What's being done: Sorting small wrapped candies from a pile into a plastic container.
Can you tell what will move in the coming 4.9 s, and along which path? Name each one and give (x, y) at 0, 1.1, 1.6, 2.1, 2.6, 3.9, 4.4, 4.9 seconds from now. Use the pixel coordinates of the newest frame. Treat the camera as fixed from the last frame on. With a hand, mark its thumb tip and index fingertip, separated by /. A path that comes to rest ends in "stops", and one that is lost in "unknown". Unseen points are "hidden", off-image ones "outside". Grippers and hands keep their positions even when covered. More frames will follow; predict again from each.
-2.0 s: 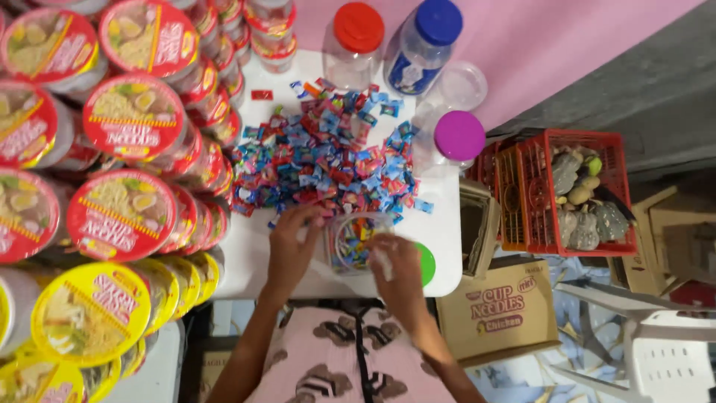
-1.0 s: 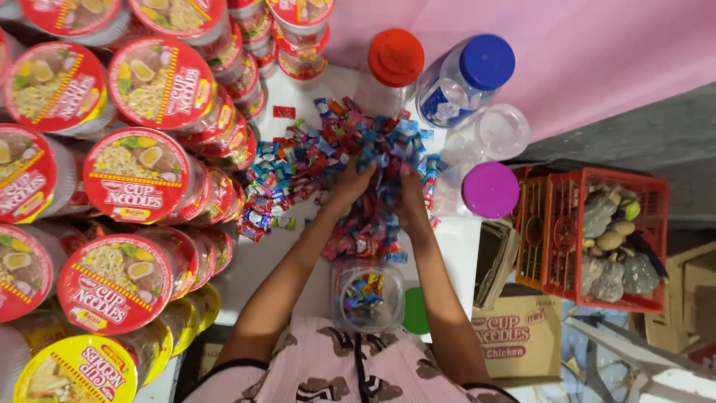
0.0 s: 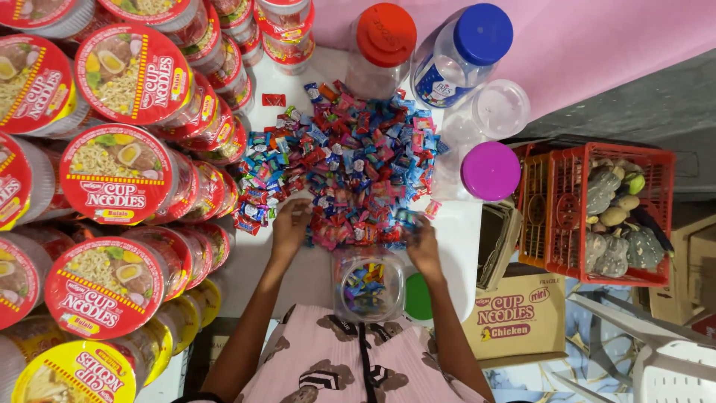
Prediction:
pile of wrapped candies: (347, 168) (329, 156) (339, 159) (341, 156) (335, 161) (336, 159) (346, 165) (345, 162)
left hand: (308, 210)/(308, 201) (305, 198)/(292, 172) (284, 183)/(263, 162) (302, 219)/(293, 204) (279, 230)/(261, 212) (284, 185)/(280, 174) (315, 148)/(316, 140) (328, 172)/(329, 152)
right hand: (409, 234)/(421, 213) (327, 193)/(306, 192) (315, 177)/(295, 170) (267, 199)/(237, 187) (297, 211)/(273, 196) (347, 224)/(329, 213) (343, 155)/(338, 129) (345, 199)/(334, 193)

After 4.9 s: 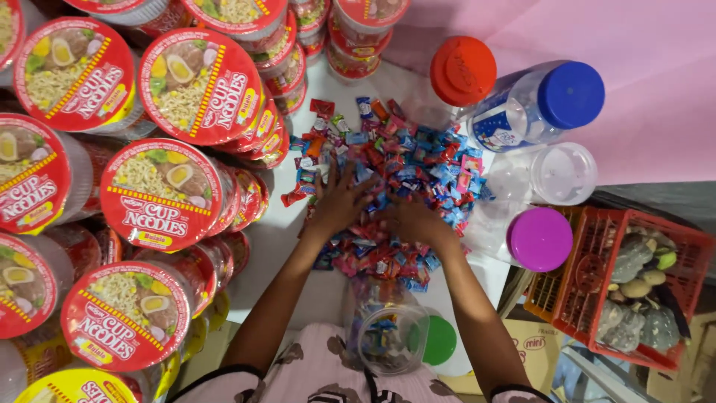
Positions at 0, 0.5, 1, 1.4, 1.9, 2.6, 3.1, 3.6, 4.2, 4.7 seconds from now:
pile of wrapped candies: (389, 190) (392, 192) (393, 190) (400, 191) (401, 189) (403, 196) (395, 200) (390, 187) (406, 214) (406, 214)
purple wrapped candy: hidden hidden hidden hidden hidden (354, 203) (376, 285) (380, 336) (395, 371) hidden
left hand: (371, 199)/(376, 178) (330, 147)/(334, 130) (347, 177)/(353, 157) (382, 175)/(389, 163) (400, 195)/(408, 174) (359, 210)/(352, 213) (382, 294)/(380, 292) (391, 341)/(381, 339) (396, 379)/(399, 363) (429, 380)/(434, 364)
right hand: (383, 231)/(372, 221) (376, 166)/(373, 142) (370, 251)/(357, 234) (424, 235)/(421, 215) (421, 243)/(409, 219) (420, 236)/(418, 213) (427, 218)/(430, 202) (414, 246)/(420, 220) (452, 281)/(447, 272) (466, 312)/(461, 299)

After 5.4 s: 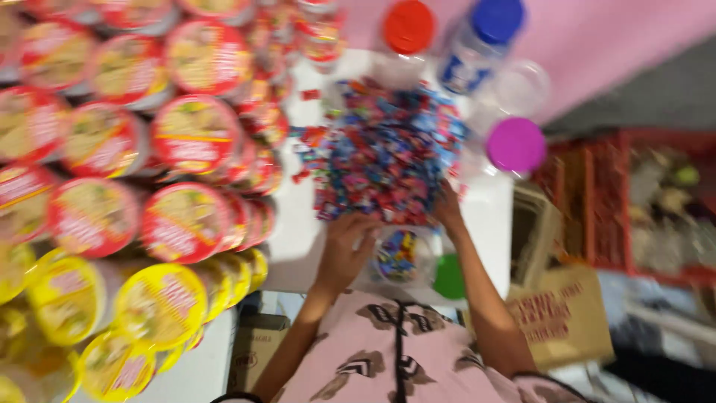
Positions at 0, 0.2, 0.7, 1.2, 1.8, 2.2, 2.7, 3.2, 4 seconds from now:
pile of wrapped candies: (383, 151) (383, 156) (374, 151) (368, 143) (371, 148) (371, 144) (372, 150) stops
left hand: (375, 232)/(378, 225) (366, 224)/(369, 217) (354, 195)/(359, 191) (378, 154)/(375, 139) (369, 173)/(374, 158) (361, 146)/(359, 138) (375, 144)/(370, 127) (371, 132)/(365, 120) (395, 158)/(402, 137)
right hand: (437, 195)/(443, 178) (425, 202)/(433, 170) (417, 153)/(431, 135) (379, 164)/(383, 141) (419, 134)/(415, 124) (407, 172)/(399, 154) (384, 149)/(384, 123) (418, 138)/(412, 122) (424, 130)/(427, 101)

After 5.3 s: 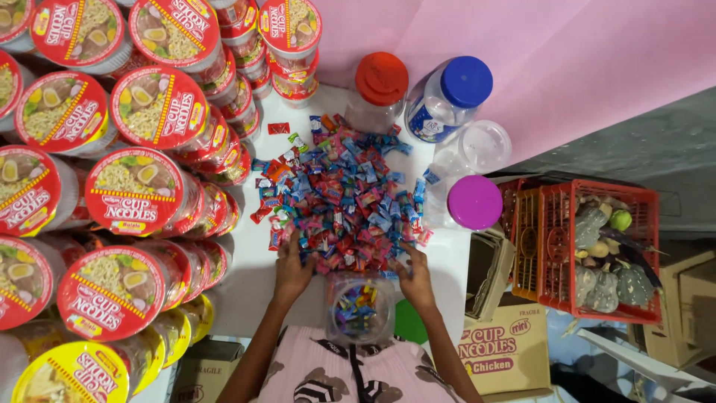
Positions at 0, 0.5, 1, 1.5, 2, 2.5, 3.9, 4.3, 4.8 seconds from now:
pile of wrapped candies: (341, 201) (352, 188) (349, 197) (348, 189) (345, 191) (338, 188) (346, 197) stops
green lid: (411, 321) (411, 321) (411, 321) (411, 321) (411, 321) (411, 321) (411, 315) (418, 303) (423, 323)
left hand: (317, 254)/(295, 227) (338, 207)/(328, 197) (344, 198)/(332, 176) (316, 278)/(313, 255) (315, 253)/(314, 234) (345, 233)/(354, 206) (304, 282)/(305, 263) (304, 294)/(306, 275) (298, 306)/(301, 290)
right hand: (399, 265)/(403, 243) (376, 238)/(387, 199) (417, 226)/(425, 203) (411, 273)/(417, 260) (391, 230)/(387, 215) (368, 227)/(371, 191) (401, 325)/(416, 285) (402, 324)/(419, 281) (424, 340)/(443, 265)

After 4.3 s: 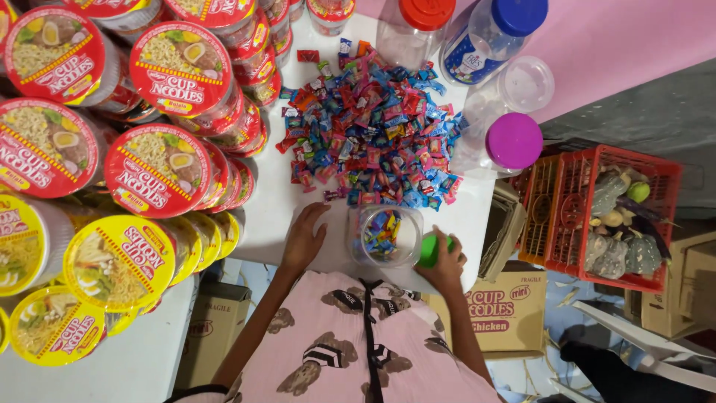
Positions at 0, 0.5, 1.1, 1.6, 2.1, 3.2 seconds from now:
clear plastic container: (385, 235) (385, 235) (371, 241) (374, 234) (379, 241) (397, 276)
green lid: (434, 250) (465, 234) (385, 245) (385, 236) (391, 244) (440, 311)
left hand: (324, 225)/(327, 205) (316, 237)/(320, 221) (377, 282)/(379, 215) (374, 268)/(374, 207) (380, 273)/(379, 210) (407, 327)/(455, 276)
right hand: (414, 270)/(437, 229) (463, 251)/(483, 187) (367, 278)/(381, 217) (376, 268)/(377, 206) (383, 279)/(381, 216) (418, 333)/(446, 286)

